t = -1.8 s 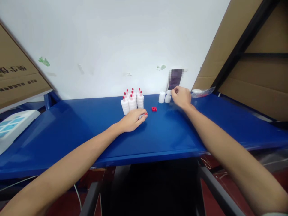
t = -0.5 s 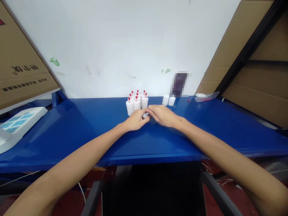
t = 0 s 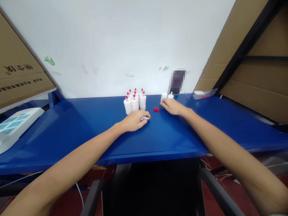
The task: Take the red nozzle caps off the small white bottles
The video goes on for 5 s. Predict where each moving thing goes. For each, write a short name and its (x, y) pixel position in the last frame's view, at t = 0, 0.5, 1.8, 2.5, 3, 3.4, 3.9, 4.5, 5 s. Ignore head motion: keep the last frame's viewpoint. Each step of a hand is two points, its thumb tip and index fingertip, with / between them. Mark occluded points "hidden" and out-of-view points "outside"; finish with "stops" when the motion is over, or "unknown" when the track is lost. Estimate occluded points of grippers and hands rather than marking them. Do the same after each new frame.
white nozzle top: (144, 119) (144, 119) (144, 119) (144, 118) (145, 118) (143, 113) (142, 111) (173, 90) (171, 93)
red nozzle cap: (161, 103) (160, 107) (159, 108) stops
left hand: (146, 119)/(150, 120) (146, 120)/(151, 120) (146, 119)/(152, 116) (146, 119)/(152, 116) (146, 119)/(152, 116) (148, 114)/(150, 108) (147, 114)/(148, 100) (137, 104)/(138, 96) (138, 106)/(135, 97)
right hand: (161, 103)/(163, 106) (163, 108)/(160, 108) (162, 109)/(158, 105) (162, 109)/(159, 105) (162, 109)/(158, 105) (152, 105)/(155, 109) (145, 111)/(146, 114) (177, 88)/(176, 91) (173, 89)/(173, 92)

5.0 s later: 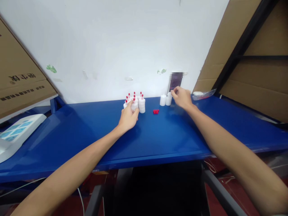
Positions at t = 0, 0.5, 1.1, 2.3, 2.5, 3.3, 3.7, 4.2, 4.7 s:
white nozzle top: (134, 104) (139, 107) (148, 113) (143, 113) (145, 115) (146, 116) stops
white nozzle top: hidden hidden (147, 118) (141, 116) (142, 117) (143, 118) stops
white nozzle top: hidden hidden (147, 121) (139, 117) (140, 118) (141, 119) stops
white nozzle top: hidden (141, 118) (147, 125) hidden hidden (139, 121) stops
red nozzle cap: (134, 100) (138, 102) (150, 108) hidden hidden hidden (162, 110) (160, 111) (159, 111)
left hand: (137, 109)/(135, 100) (142, 109)/(140, 106) (150, 117)/(151, 112) (149, 116)/(149, 113) (150, 117)/(149, 115) (149, 120)/(149, 118) stops
right hand: (172, 91)/(172, 94) (171, 92)/(171, 94) (171, 92)/(170, 92) (144, 109)/(150, 113) (144, 109)/(150, 115) (155, 97)/(163, 105) (162, 109)/(168, 112) (160, 110)/(166, 113) (161, 111)/(169, 114)

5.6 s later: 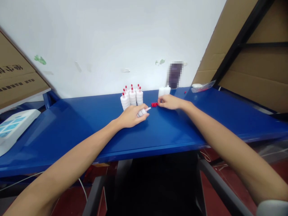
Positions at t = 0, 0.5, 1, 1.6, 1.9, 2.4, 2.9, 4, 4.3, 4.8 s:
white nozzle top: (145, 110) (145, 111) (144, 109) (167, 82) (175, 95) (172, 95) stops
red nozzle cap: hidden hidden hidden (145, 108) (145, 107) (145, 108) hidden (158, 97) (158, 104) (158, 104)
left hand: (148, 115)/(148, 112) (149, 115)/(148, 112) (149, 114)/(148, 109) (146, 109)/(147, 103) (146, 110)/(148, 109) (146, 111)/(147, 112) (145, 113)/(146, 108) (145, 112)/(146, 110) stops
right hand: (160, 105)/(159, 106) (159, 105)/(158, 106) (150, 104)/(152, 106) (172, 81)/(170, 80) (177, 92)/(180, 92) (172, 87)/(174, 89) (142, 106)/(144, 105) (158, 95)/(161, 97) (159, 105)/(163, 105) (162, 107)/(161, 108)

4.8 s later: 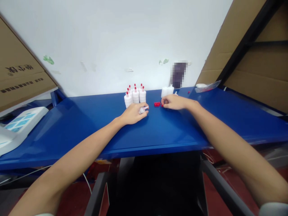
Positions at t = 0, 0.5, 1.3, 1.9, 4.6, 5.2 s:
white nozzle top: (143, 110) (143, 110) (143, 110) (143, 110) (176, 92) (176, 93)
right hand: (165, 107)/(164, 107) (163, 106)/(164, 106) (161, 107)/(165, 107) (159, 107)/(164, 107) (177, 88)/(180, 92) (176, 90)/(178, 92)

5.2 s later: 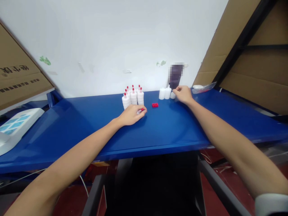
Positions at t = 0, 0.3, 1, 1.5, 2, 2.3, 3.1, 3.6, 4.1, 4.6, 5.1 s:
red nozzle cap: (143, 110) (143, 110) hidden hidden hidden (151, 100) (155, 108) stops
right hand: (174, 91)/(175, 93) (174, 92)/(175, 94) (141, 108)/(148, 113) (140, 110)/(146, 114) (141, 112)/(147, 115) (149, 98)/(155, 105) (156, 110)/(157, 108) stops

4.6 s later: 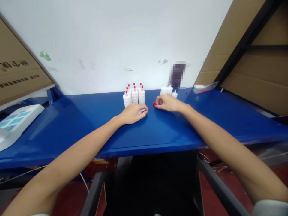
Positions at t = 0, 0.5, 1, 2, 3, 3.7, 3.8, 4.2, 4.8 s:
white nozzle top: (141, 111) (141, 111) (141, 111) (141, 111) (144, 106) (177, 88) (176, 89) (175, 92) (175, 92)
red nozzle cap: hidden hidden hidden hidden (140, 110) hidden hidden hidden (142, 104)
right hand: (157, 107)/(158, 106) (156, 107)/(157, 106) (156, 107)/(156, 106) (155, 107)/(156, 105) (146, 102)/(150, 109) (179, 83)/(179, 91) (178, 85)/(178, 91) (176, 86)/(176, 91) (143, 107)/(146, 107)

